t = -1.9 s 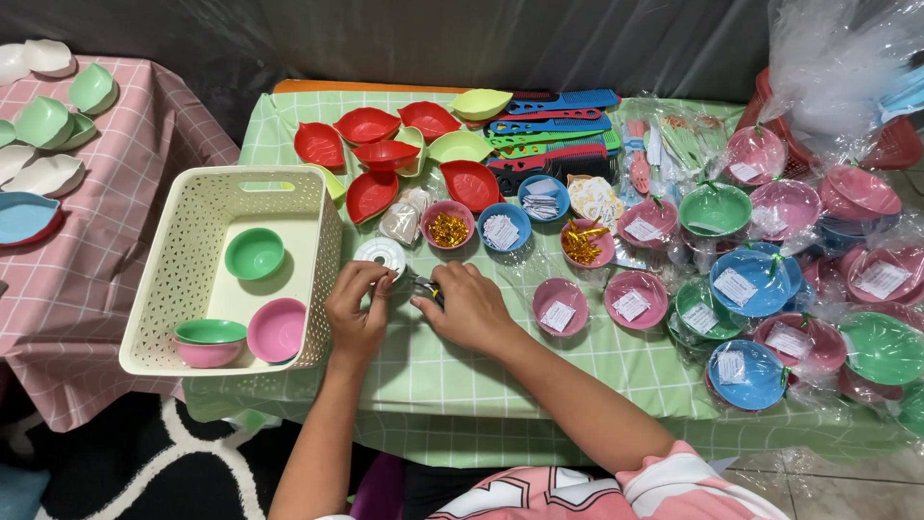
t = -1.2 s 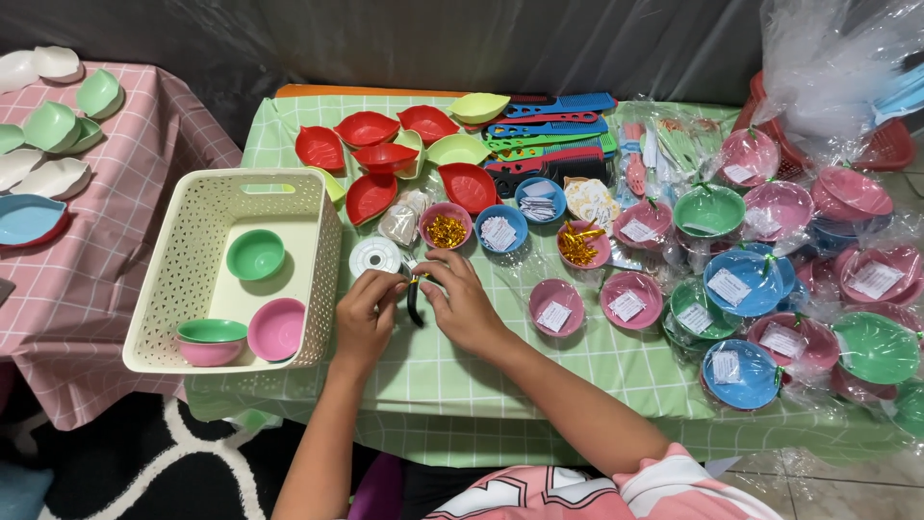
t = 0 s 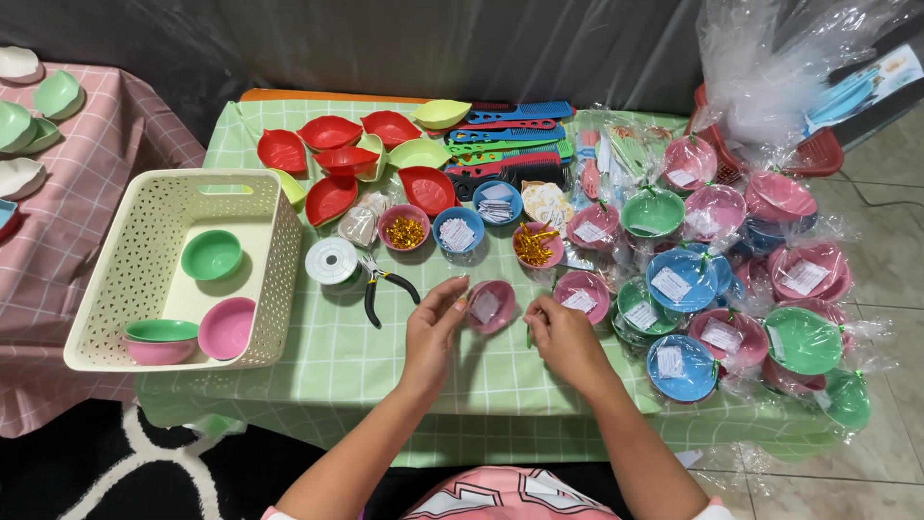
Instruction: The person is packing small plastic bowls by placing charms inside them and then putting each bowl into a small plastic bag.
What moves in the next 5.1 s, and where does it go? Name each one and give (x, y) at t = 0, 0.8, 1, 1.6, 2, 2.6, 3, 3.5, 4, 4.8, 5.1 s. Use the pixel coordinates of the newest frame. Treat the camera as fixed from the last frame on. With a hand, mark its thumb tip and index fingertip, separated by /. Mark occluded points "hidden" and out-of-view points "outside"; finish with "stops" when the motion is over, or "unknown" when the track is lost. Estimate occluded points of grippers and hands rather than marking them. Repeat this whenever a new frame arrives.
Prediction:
pink bowl in clear bag: (489, 306) (487, 248) (487, 243) (481, 248) (482, 241) (486, 240) (483, 241) (484, 240) (486, 239) (476, 250) (480, 250)
left hand: (466, 302)/(465, 279) (466, 191)/(464, 178) (464, 205)/(469, 193) (460, 187)/(440, 175) (495, 209)/(492, 204) (495, 209)/(489, 201) (489, 206)/(485, 206) (489, 209)/(485, 208) (496, 217)/(494, 218) (494, 218)/(488, 203) (490, 217)/(486, 203)
right hand: (530, 321)/(528, 320) (490, 230)/(490, 199) (489, 223)/(494, 199) (486, 234)/(491, 219) (507, 201)/(498, 216) (510, 212)/(489, 198) (508, 212)/(490, 197) (507, 212)/(492, 195) (506, 221)/(486, 213) (490, 235)/(479, 238) (498, 221)/(482, 227)

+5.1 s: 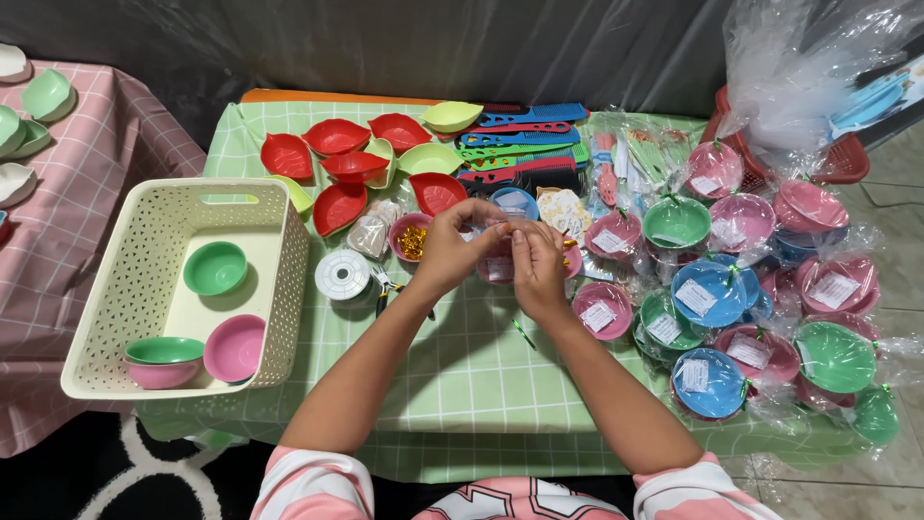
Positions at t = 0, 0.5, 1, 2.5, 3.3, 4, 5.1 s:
pink bowl in clear bag: (498, 261) (512, 275) (510, 273) (520, 277) (526, 261) (515, 263) (511, 277)
left hand: (509, 228)/(505, 213) (514, 232)/(504, 218) (508, 222)/(490, 197) (515, 247)/(513, 211) (523, 246)/(515, 216) (519, 237)/(526, 228) (520, 244)/(520, 241)
right hand: (518, 232)/(501, 238) (512, 242)/(505, 249) (506, 237)/(506, 253) (507, 246)/(512, 254) (539, 228)/(518, 206) (526, 231)/(511, 195) (513, 254)/(519, 231)

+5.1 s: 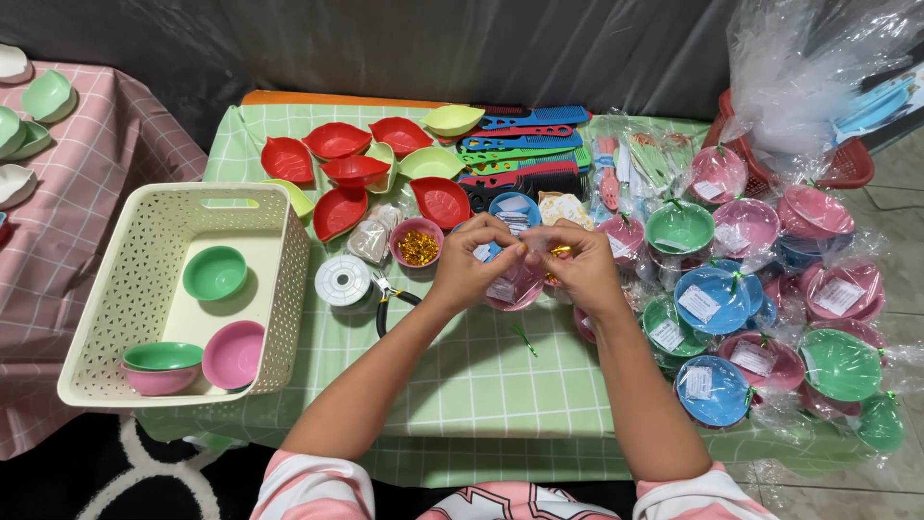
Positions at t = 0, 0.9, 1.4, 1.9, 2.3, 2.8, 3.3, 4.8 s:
pink bowl in clear bag: (513, 282) (499, 273) (484, 249) (494, 270) (496, 265) (500, 268) (497, 267) (499, 257)
green twist tie: (525, 339) (525, 339) (525, 332) (507, 218) (504, 227) hidden hidden (505, 231)
left hand: (521, 248)/(522, 245) (511, 244)/(512, 240) (486, 220)/(488, 207) (512, 238)/(512, 225) (505, 234)/(506, 222) (512, 236)/(512, 223) (505, 236)/(505, 216) (497, 235)/(494, 237)
right hand: (514, 259)/(521, 235) (528, 245)/(536, 230) (535, 338)/(535, 337) (531, 228)/(520, 224) (520, 234)/(522, 197) (525, 232)/(569, 175) (520, 235)/(576, 175) (511, 227)/(513, 220)

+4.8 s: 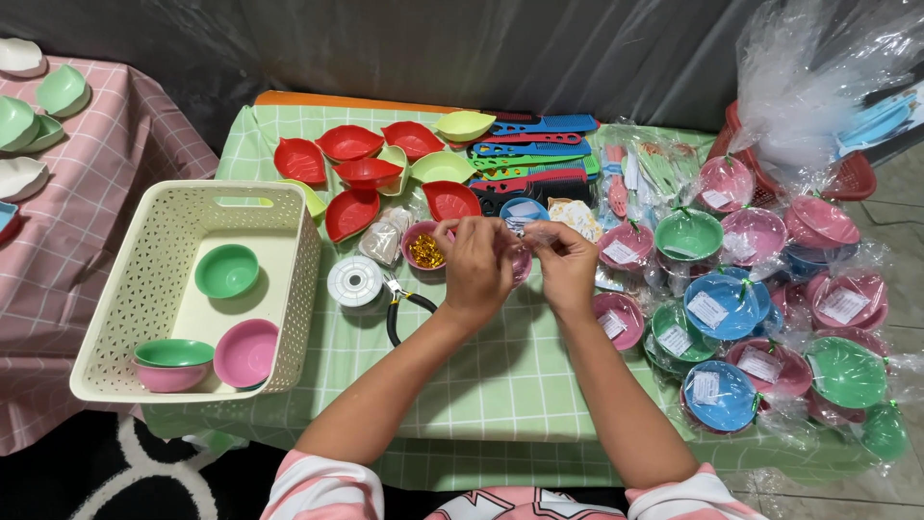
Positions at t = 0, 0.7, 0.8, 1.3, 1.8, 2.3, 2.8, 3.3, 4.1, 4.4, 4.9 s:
pink bowl in clear bag: (511, 261) (513, 260) (514, 261) (527, 269) (529, 275) (520, 271) (523, 274) (514, 279) (628, 187) (624, 197) (622, 182)
left hand: (509, 240)/(508, 241) (511, 236)/(515, 246) (521, 245)/(520, 252) (516, 238)/(523, 235) (528, 243)/(522, 232) (506, 235)/(504, 233) (508, 235)/(514, 236) (512, 239)/(521, 243) (513, 262)/(517, 237) (528, 292)/(534, 282) (527, 304)/(535, 296)
right hand: (524, 232)/(526, 225) (523, 235)/(524, 229) (525, 235)/(525, 229) (536, 232)/(545, 215) (529, 231)/(540, 199) (499, 260)/(510, 242) (527, 234)/(527, 240) (538, 233)/(537, 228) (609, 210)/(619, 185) (594, 222)/(602, 210) (829, 123)/(814, 130)

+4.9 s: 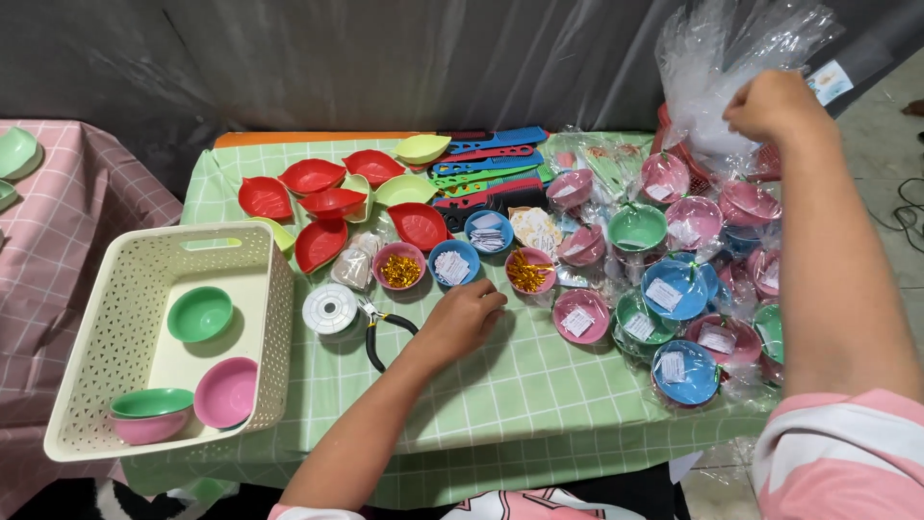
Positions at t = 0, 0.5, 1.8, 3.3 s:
empty clear plastic bag: hidden hidden (713, 101) (559, 129)
left hand: (497, 311)/(504, 302) (495, 313)/(499, 307) (496, 312)/(498, 306) (504, 309)/(520, 276)
right hand: (739, 116)/(729, 123) (695, 155)/(713, 160) (685, 153)/(707, 140) (592, 157)/(604, 114)

